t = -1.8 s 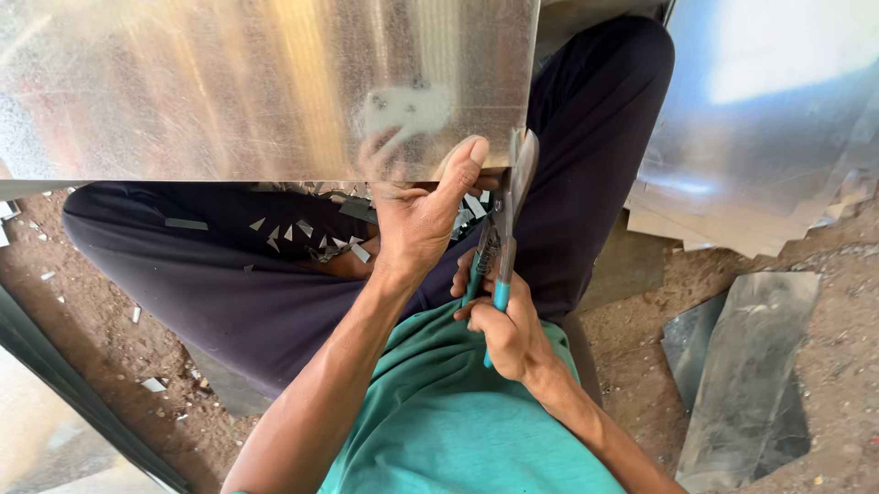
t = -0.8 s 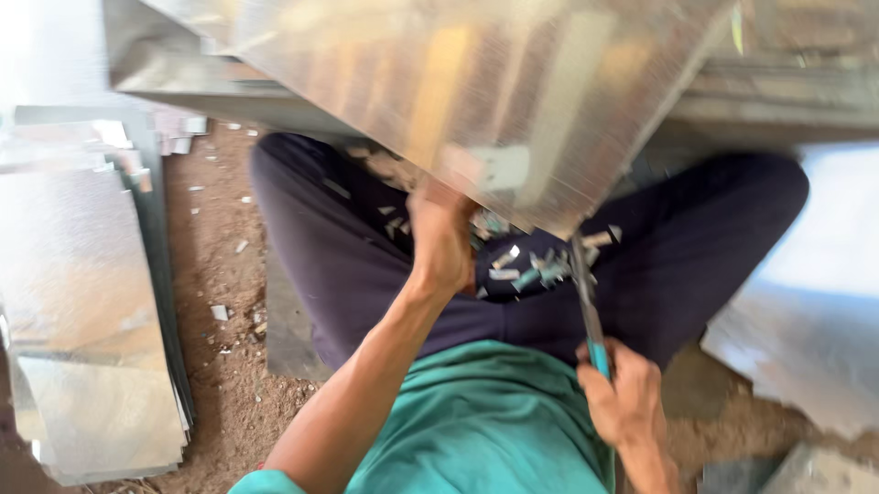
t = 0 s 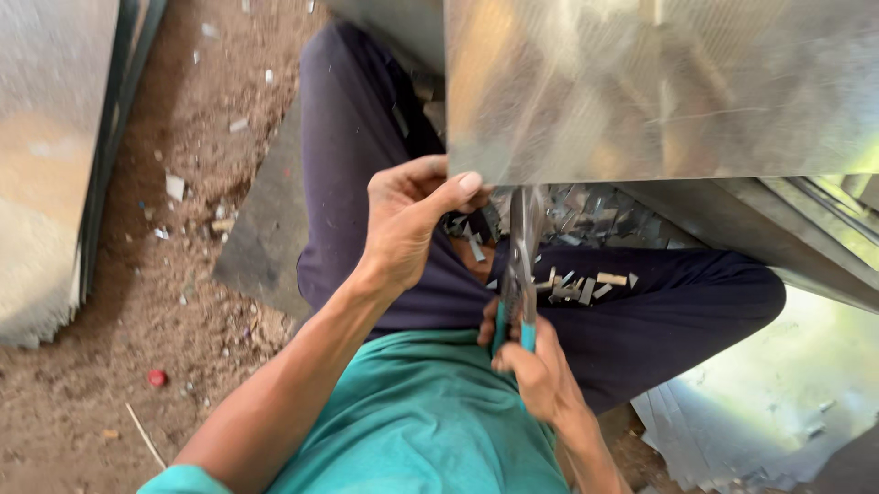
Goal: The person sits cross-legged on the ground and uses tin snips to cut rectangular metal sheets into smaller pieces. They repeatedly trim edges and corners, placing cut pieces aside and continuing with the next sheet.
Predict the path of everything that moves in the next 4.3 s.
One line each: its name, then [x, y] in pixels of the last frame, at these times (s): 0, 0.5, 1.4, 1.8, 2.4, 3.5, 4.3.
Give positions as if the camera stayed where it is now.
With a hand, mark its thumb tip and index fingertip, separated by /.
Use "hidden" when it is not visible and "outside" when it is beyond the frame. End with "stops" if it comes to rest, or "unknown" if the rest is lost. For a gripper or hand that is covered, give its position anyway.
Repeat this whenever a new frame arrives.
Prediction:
tin snips with teal handles: [519, 279] [506, 252] [591, 296] [596, 279] [605, 311] [571, 332] [563, 290]
rectangular galvanized metal sheet: [666, 75] [638, 77] [530, 105] [536, 106] [501, 75] [539, 131] [566, 91]
left hand: [469, 180]/[477, 176] [466, 172]/[469, 174] [614, 205]/[618, 199] [616, 203]/[617, 191] [593, 223]/[596, 190] [551, 180]/[543, 179] [491, 243]/[492, 220]
right hand: [506, 351]/[488, 319] [496, 320]/[488, 313] [555, 345]/[554, 293] [556, 319]/[552, 315] [569, 364]/[562, 357] [555, 398]/[539, 360] [578, 350]/[576, 342]

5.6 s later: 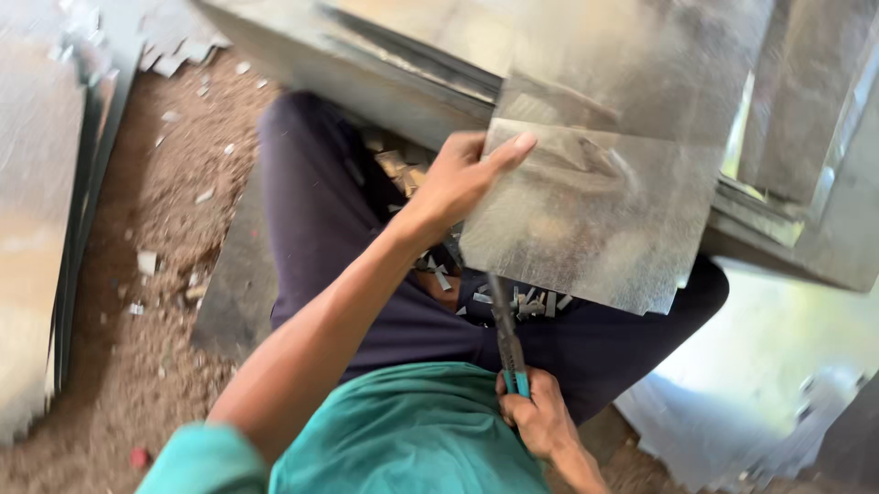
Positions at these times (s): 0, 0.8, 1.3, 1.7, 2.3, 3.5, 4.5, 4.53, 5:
tin snips with teal handles: [507, 336] [529, 312] [528, 335] [506, 353] [502, 321] [547, 344] [540, 341] [544, 343] [573, 358]
rectangular galvanized metal sheet: [618, 123] outside outside [7, 252] stops
creased rectangular galvanized metal sheet: [439, 27] [439, 27] [439, 27] [546, 95] [569, 107] [546, 149] [510, 70] [519, 72] [613, 162]
left hand: [520, 138]/[511, 156] outside [97, 265]/[13, 233] [343, 29]/[329, 57] [444, 235]/[449, 223] [554, 258]/[558, 253] [541, 244]/[530, 240] [542, 244]/[531, 238] [586, 269]/[584, 266]
right hand: [509, 398]/[504, 392] [522, 357]/[516, 348] [528, 395]/[517, 389] [511, 408]/[500, 406] [502, 393]/[481, 353] [507, 402]/[505, 352] [517, 392]/[513, 388] [518, 394]/[514, 390] [527, 401]/[520, 366]

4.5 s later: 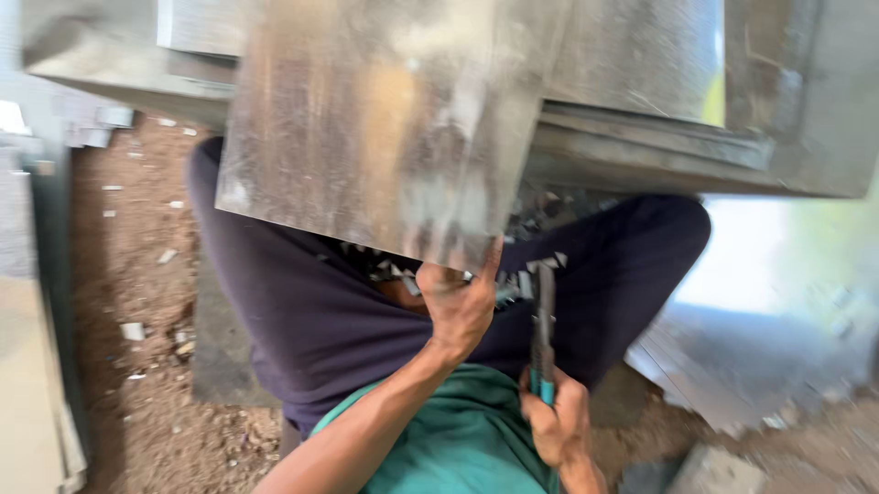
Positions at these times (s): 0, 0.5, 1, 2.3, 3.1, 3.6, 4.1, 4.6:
tin snips with teal handles: [544, 336] [573, 346] [575, 328] [506, 295] [485, 332] [485, 334] [555, 346] [527, 360]
creased rectangular galvanized metal sheet: [391, 103] [501, 150] [499, 170] [444, 119] [532, 138] [521, 143] [558, 48] [541, 115]
left hand: [500, 245]/[488, 241] [554, 256]/[556, 252] [583, 256]/[579, 248] [397, 291]/[394, 254] [411, 282]/[411, 271] [408, 244]/[398, 247] [554, 282]/[549, 233] [405, 239]/[413, 230]
right hand: [528, 395]/[525, 390] [534, 402]/[522, 367] [540, 380]/[527, 361] [539, 356]/[539, 348] [502, 405]/[480, 371] [528, 391]/[525, 388] [557, 405]/[550, 399] [544, 412]/[529, 401]

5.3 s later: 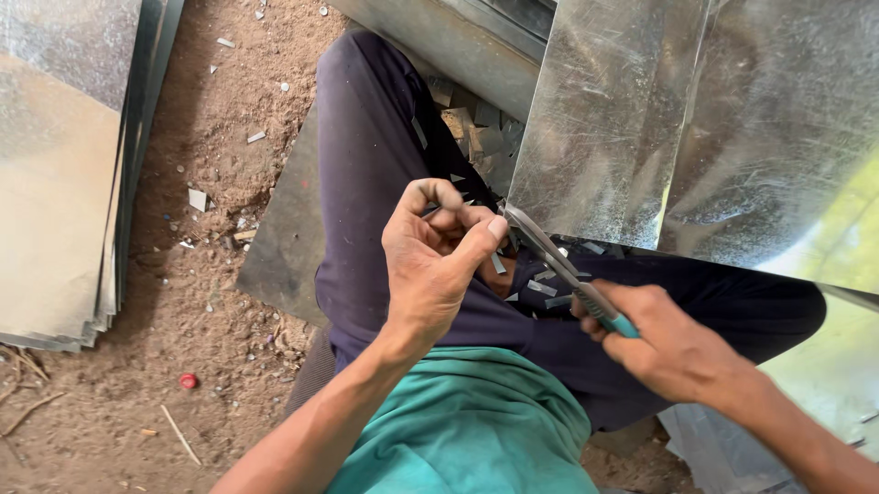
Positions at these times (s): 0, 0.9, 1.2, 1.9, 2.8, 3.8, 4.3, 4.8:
tin snips with teal handles: [566, 274] [592, 366] [595, 326] [612, 318] [650, 333] [579, 295] [601, 341] [621, 342]
creased rectangular galvanized metal sheet: [714, 130] [722, 70] [745, 122] [727, 147] [576, 115] [640, 112] [647, 125] [622, 90]
left hand: [498, 218]/[464, 203] [649, 220]/[643, 213] [561, 221]/[567, 207] [609, 124]/[583, 173] [710, 252]/[702, 253] [538, 245]/[530, 169] [519, 249]/[524, 243] [700, 266]/[697, 262]
right hand: [605, 339]/[573, 305] [578, 432]/[576, 401] [595, 399]/[573, 365] [627, 384]/[616, 377] [607, 380]/[598, 362] [596, 371]/[570, 329] [603, 396]/[601, 392] [581, 376]/[576, 340]

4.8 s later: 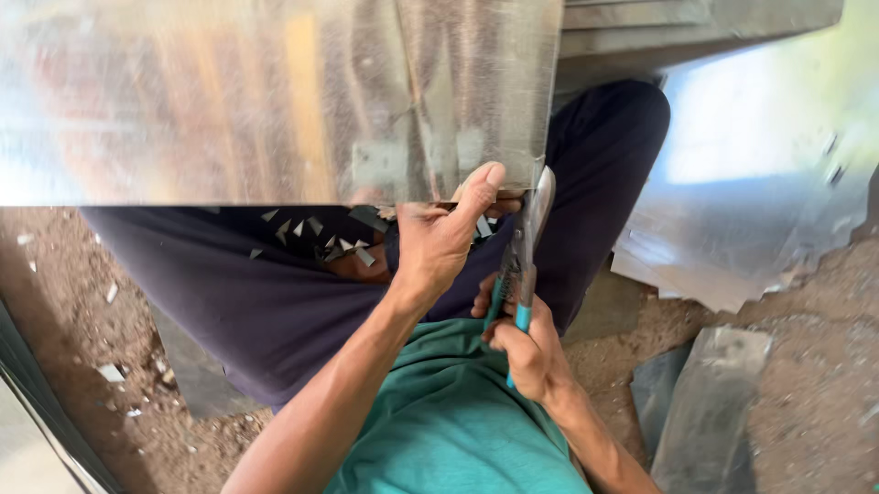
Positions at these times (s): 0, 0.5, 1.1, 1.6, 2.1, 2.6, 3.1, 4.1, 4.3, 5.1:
tin snips with teal handles: [521, 268] [575, 264] [525, 274] [519, 315] [522, 311] [534, 255] [421, 274] [465, 219] [539, 233] [407, 223]
creased rectangular galvanized metal sheet: [282, 89] [308, 79] [335, 45] [581, 105] outside hidden hidden hidden hidden [717, 337]
rectangular galvanized metal sheet: hidden hidden hidden hidden hidden outside [133, 14] [188, 39] [117, 99] [299, 43]
left hand: [495, 175]/[503, 165] [514, 189]/[518, 177] [477, 210]/[470, 158] [565, 295]/[566, 239] [689, 487]/[730, 480] [252, 131]/[228, 103] [224, 245]/[232, 234] [19, 96]/[112, 158] [82, 173]/[187, 192] [269, 183]/[276, 167]
right hand: [502, 327]/[485, 293] [586, 309]/[593, 287] [553, 331]/[554, 321] [521, 325]/[528, 318] [539, 346]/[554, 331] [554, 308]/[552, 298] [458, 330]/[440, 313] [515, 255]/[514, 240] [549, 283]/[539, 280] [441, 293]/[425, 279]

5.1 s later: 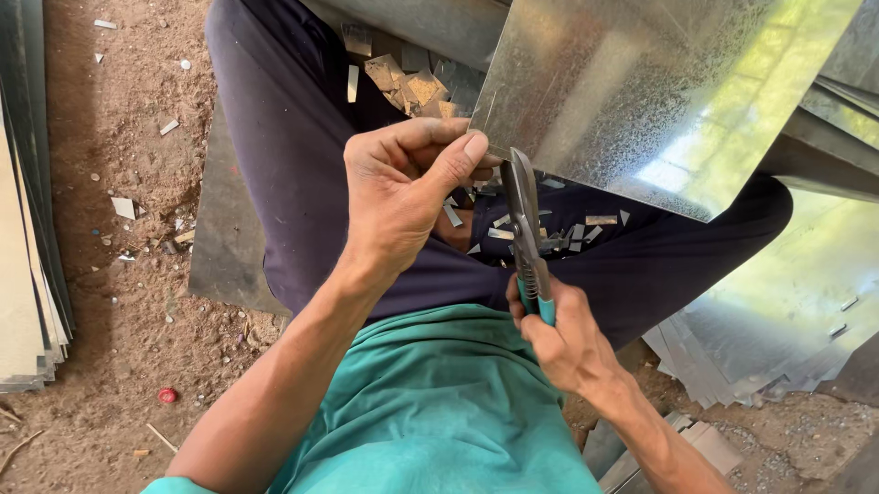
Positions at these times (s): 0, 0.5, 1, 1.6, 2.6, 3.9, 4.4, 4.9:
tin snips with teal handles: [529, 244] [576, 293] [625, 298] [584, 298] [558, 247] [628, 282] [594, 317] [595, 294]
rectangular galvanized metal sheet: [659, 75] [674, 82] [598, 69] [592, 72] [591, 55] [627, 51] outside outside
left hand: [468, 155]/[473, 141] [550, 71]/[518, 136] [698, 209]/[683, 196] [658, 156]/[636, 143] [499, 203]/[482, 120] [690, 221]/[687, 211] [652, 215]/[644, 213] [700, 141]/[701, 138]
right hand: [532, 324]/[516, 301] [580, 357]/[558, 332] [583, 358]/[575, 329] [563, 371]/[544, 336] [574, 313]/[560, 295] [586, 324]/[580, 315] [577, 356]/[581, 340] [575, 351]/[571, 342]

